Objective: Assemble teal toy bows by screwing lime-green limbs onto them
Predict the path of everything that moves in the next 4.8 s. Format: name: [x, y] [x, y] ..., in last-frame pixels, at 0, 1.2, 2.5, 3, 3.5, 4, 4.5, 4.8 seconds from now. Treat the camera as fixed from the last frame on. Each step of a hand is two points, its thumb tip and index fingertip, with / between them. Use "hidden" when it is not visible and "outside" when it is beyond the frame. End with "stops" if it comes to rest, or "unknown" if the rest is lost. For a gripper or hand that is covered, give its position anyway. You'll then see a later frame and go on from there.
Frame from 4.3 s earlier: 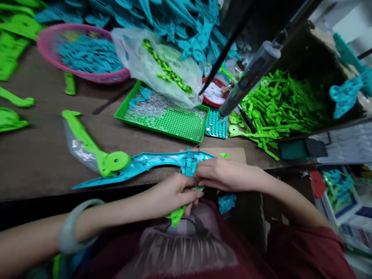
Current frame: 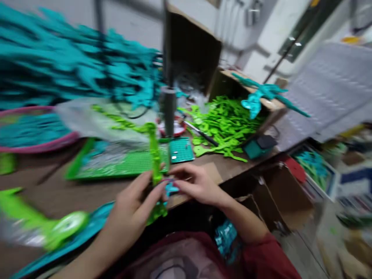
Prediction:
lime-green bow limb with round hub: hidden [136, 193] [130, 187] [125, 187] [136, 231] [126, 262] [119, 266] [139, 210]
thin purple wire with LED: hidden [154, 199] [146, 191] [145, 194] hidden hidden hidden hidden
right hand: [167, 189]/[163, 177] [175, 170]/[167, 170] [144, 193]/[151, 197] [144, 197]/[149, 197] [145, 214]/[150, 214] [144, 224]/[151, 221] [148, 222]/[153, 221] [160, 194]/[161, 193]

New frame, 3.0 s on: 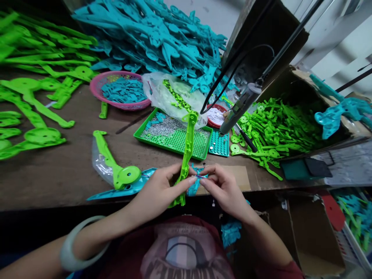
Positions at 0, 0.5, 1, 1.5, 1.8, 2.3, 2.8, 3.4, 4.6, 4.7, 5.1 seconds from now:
lime-green bow limb with round hub: [186, 163] [185, 205] [173, 227] [172, 230] [188, 187] [190, 164] [191, 151] [205, 163] [188, 156] [192, 163] [187, 167]
thin purple wire with LED: [199, 176] hidden hidden hidden hidden [198, 176] [208, 164] [218, 191] [202, 172] stops
left hand: [198, 180]/[197, 178] [199, 211]/[199, 210] [195, 218]/[196, 228] [202, 212]/[187, 231] [198, 191]/[188, 209] [189, 175]/[191, 173] [193, 165]/[195, 153] [208, 175]/[209, 177] [196, 163]/[199, 157] [199, 171]/[204, 163] [195, 173]/[201, 163]
right hand: [200, 180]/[200, 180] [198, 196]/[198, 196] [192, 202]/[195, 201] [194, 202]/[196, 202] [209, 181]/[209, 180] [210, 180]/[209, 184] [225, 173]/[225, 178] [220, 162]/[218, 158] [217, 173]/[221, 153] [212, 173]/[205, 162] [212, 162]/[206, 163]

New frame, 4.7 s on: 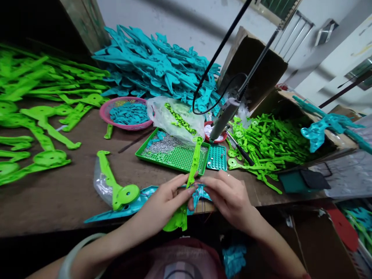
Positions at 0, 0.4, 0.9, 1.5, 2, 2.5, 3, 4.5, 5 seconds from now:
lime-green bow limb with round hub: [191, 180] [187, 184] [189, 191] [172, 223] [166, 228] [161, 239] [162, 236] [176, 176] [168, 171]
thin purple wire with LED: [199, 186] [199, 188] [196, 190] [210, 213] [203, 212] [201, 213] [203, 216] [191, 188] [180, 180]
left hand: [198, 189]/[203, 180] [193, 190]/[199, 180] [189, 195]/[200, 182] [182, 213]/[188, 222] [173, 224]/[185, 226] [184, 225]/[186, 227] [193, 215]/[185, 227] [183, 184]/[185, 178] [177, 176]/[181, 170]
right hand: [209, 190]/[203, 179] [209, 179]/[204, 180] [196, 191]/[195, 194] [191, 213]/[193, 215] [188, 212]/[190, 213] [187, 209]/[190, 210] [189, 208]/[189, 210] [194, 178]/[195, 186] [188, 183]/[191, 194]

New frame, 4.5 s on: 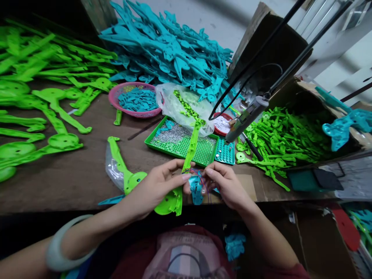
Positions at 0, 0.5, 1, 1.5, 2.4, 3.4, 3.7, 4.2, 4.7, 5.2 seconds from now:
lime-green bow limb with round hub: [187, 167] [179, 161] [187, 168] [193, 172] [197, 174] [203, 172] [204, 174] [205, 176] [209, 176] [210, 177]
teal toy bow body: [195, 188] [195, 188] [198, 187] [175, 180] stops
thin purple wire with LED: [201, 180] [191, 170] [199, 181] [205, 175] [206, 170] [205, 176] [202, 180] hidden hidden hidden
left hand: [194, 175]/[195, 169] [189, 167]/[191, 160] [196, 178]/[197, 178] [199, 183]/[204, 173] [203, 183]/[199, 193] [205, 176]/[202, 189] [204, 177]/[197, 192] [199, 181]/[199, 187] [204, 185]/[204, 190] [198, 190]/[205, 187]
right hand: [205, 169]/[206, 177] [199, 174]/[201, 185] [205, 189]/[212, 171] [211, 170]/[213, 176] [213, 165]/[213, 170] [210, 168]/[209, 173] [211, 172]/[210, 174] [210, 177]/[202, 174] [216, 177]/[212, 177] [218, 176]/[212, 172]

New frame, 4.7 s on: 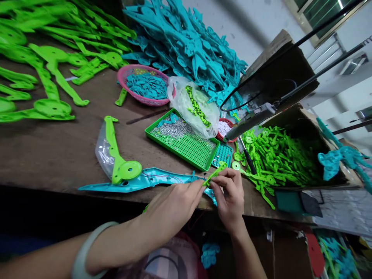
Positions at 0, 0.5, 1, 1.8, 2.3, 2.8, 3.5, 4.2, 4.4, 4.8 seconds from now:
lime-green bow limb with round hub: [207, 181] [207, 182] [209, 182] [263, 183] [265, 190] [229, 192] [226, 196] [224, 193] stops
teal toy bow body: [166, 177] [166, 177] [166, 177] [166, 177] [169, 180] [160, 176] stops
thin purple wire with LED: hidden hidden hidden hidden hidden [224, 193] [220, 201] [215, 198] stops
left hand: [199, 189]/[197, 195] [192, 193]/[197, 192] [193, 191]/[201, 188] [242, 192]/[246, 182] [227, 210]/[223, 198] [210, 216]/[217, 213] [212, 204]/[209, 212] [208, 200]/[205, 206] [207, 199]/[203, 206] [205, 195]/[201, 203]
right hand: [215, 183]/[211, 183] [216, 183]/[212, 178] [215, 184]/[210, 179] [265, 191]/[262, 184] [286, 188]/[284, 188] [244, 185]/[242, 187] [240, 185]/[239, 190] [229, 197]/[225, 193] [227, 199]/[221, 196] [222, 194]/[223, 201]

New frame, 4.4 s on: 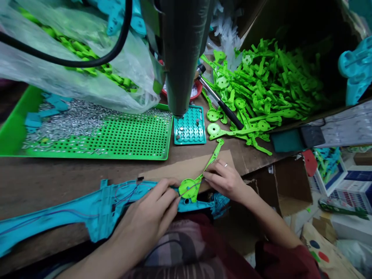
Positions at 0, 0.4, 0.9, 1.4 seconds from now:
thin purple wire with LED: [191, 188] [188, 188] [182, 189] [185, 189]
left hand: [176, 198]/[177, 203] [173, 194]/[172, 203] [175, 187]/[176, 192] [175, 188]/[174, 194]
right hand: [208, 179]/[201, 178] [202, 176]/[206, 180] [195, 195]/[189, 190] [196, 201]/[190, 188]

